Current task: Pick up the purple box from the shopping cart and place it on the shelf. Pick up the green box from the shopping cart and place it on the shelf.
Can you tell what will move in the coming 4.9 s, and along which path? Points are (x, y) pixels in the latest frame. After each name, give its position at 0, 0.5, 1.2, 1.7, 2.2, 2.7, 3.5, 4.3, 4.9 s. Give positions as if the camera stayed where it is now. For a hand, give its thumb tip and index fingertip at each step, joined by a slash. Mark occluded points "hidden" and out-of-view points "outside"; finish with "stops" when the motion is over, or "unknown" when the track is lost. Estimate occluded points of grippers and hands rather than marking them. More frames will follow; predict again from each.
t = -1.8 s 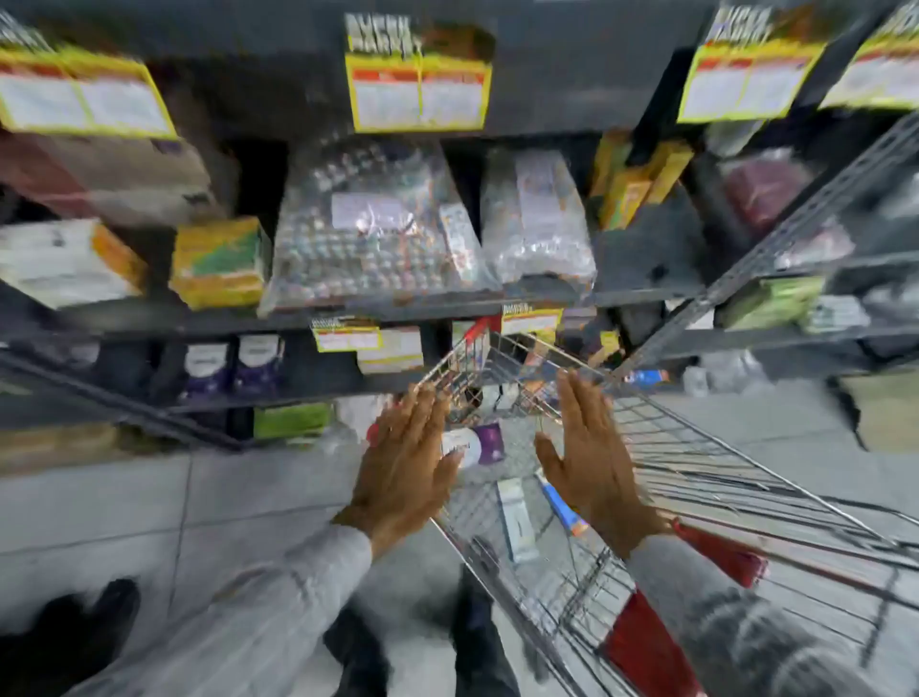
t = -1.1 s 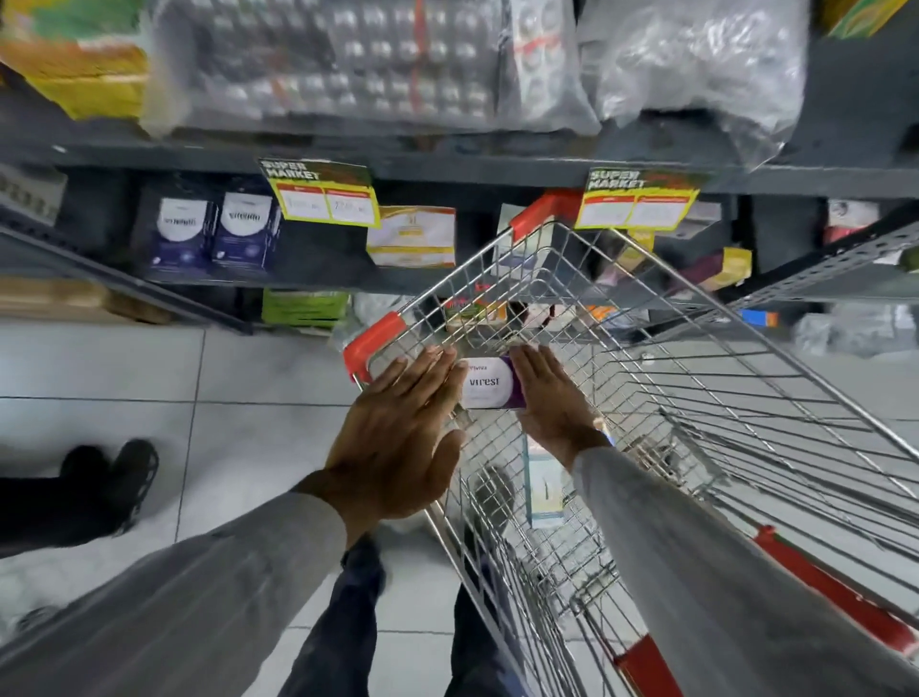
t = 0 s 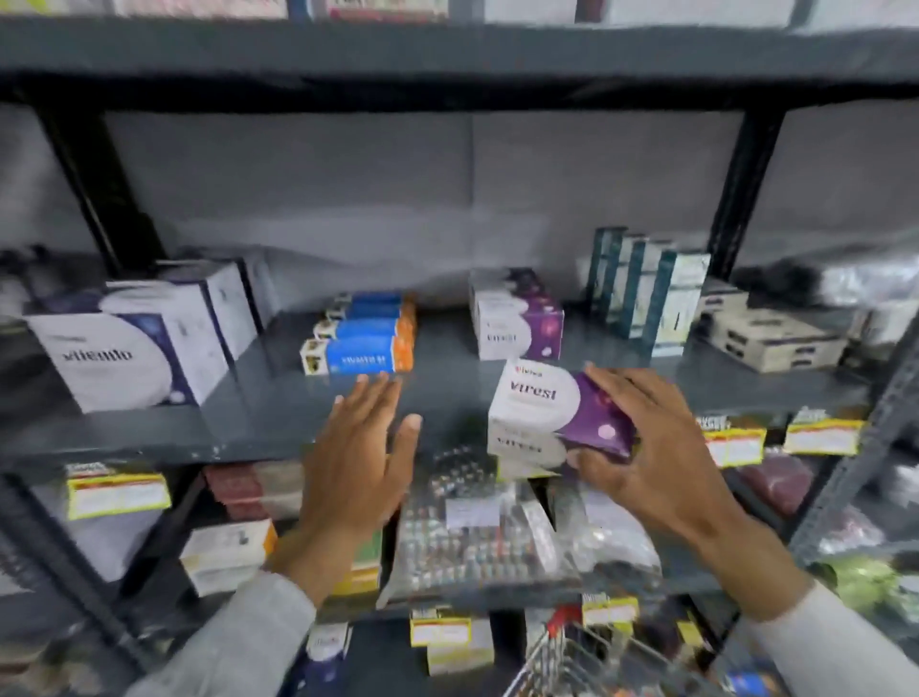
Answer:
purple and white Virest box: (560, 417) (531, 361) stops
teal green and white box: outside outside outside outside outside (657, 694) (693, 315) (695, 326) (695, 326)
left hand: (411, 419)/(395, 381) (353, 396)/(349, 388) (479, 575)/(485, 536) outside outside (588, 665)/(594, 638) (470, 400)/(455, 384) (490, 432)/(484, 394) outside
right hand: (575, 459)/(588, 372) (546, 364)/(542, 323) (618, 543)/(604, 530) outside outside outside (668, 330)/(714, 316) (716, 406)/(756, 365) outside

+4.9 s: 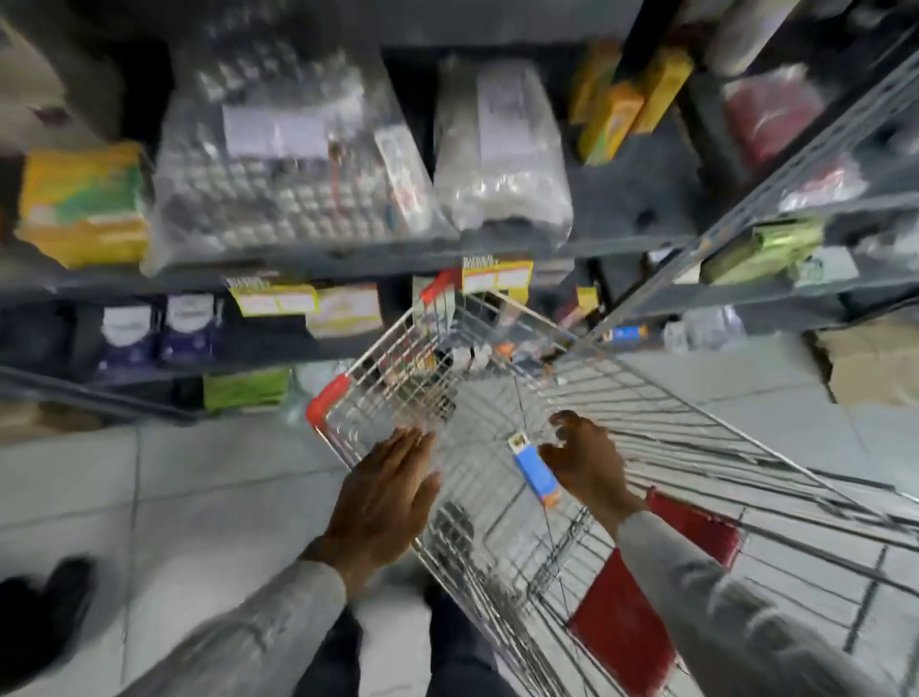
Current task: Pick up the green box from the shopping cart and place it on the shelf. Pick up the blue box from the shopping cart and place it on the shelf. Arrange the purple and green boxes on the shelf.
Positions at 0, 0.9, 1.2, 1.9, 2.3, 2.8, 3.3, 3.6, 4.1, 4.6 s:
blue and orange Vivalyn box: (534, 469) (515, 458) (466, 421) outside outside outside outside outside stops
left hand: (434, 475)/(426, 435) (438, 480)/(431, 433) (367, 438)/(358, 372) unknown
right hand: (545, 449)/(551, 423) (531, 482)/(533, 453) (503, 476)/(507, 409) unknown

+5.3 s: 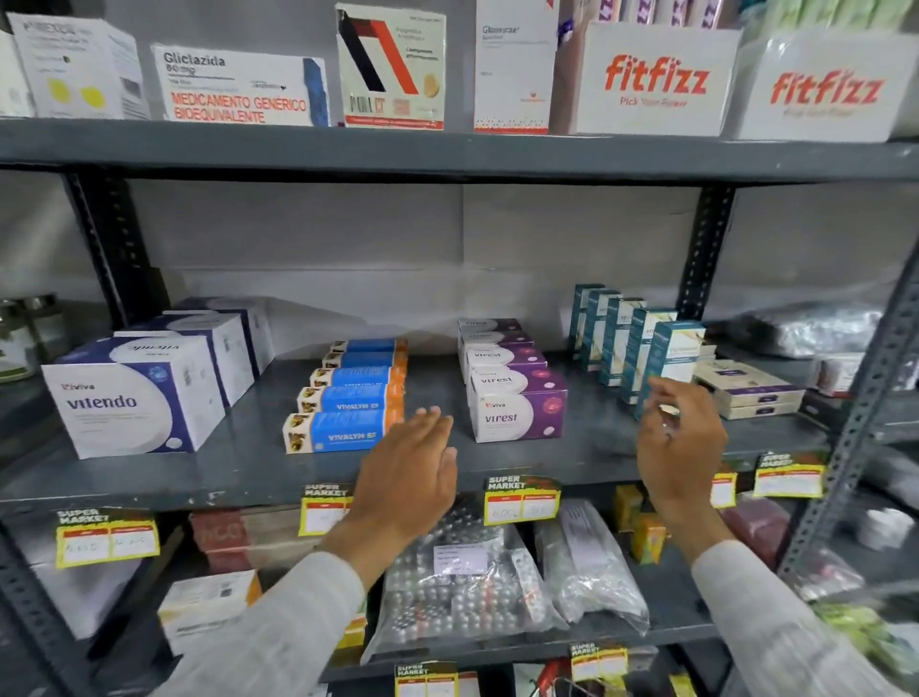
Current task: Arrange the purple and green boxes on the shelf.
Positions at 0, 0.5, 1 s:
left hand: (451, 445)/(448, 413) (466, 454)/(454, 432) (469, 455)/(455, 434)
right hand: (655, 402)/(655, 381) (638, 412)/(682, 383) (645, 414)/(688, 386)

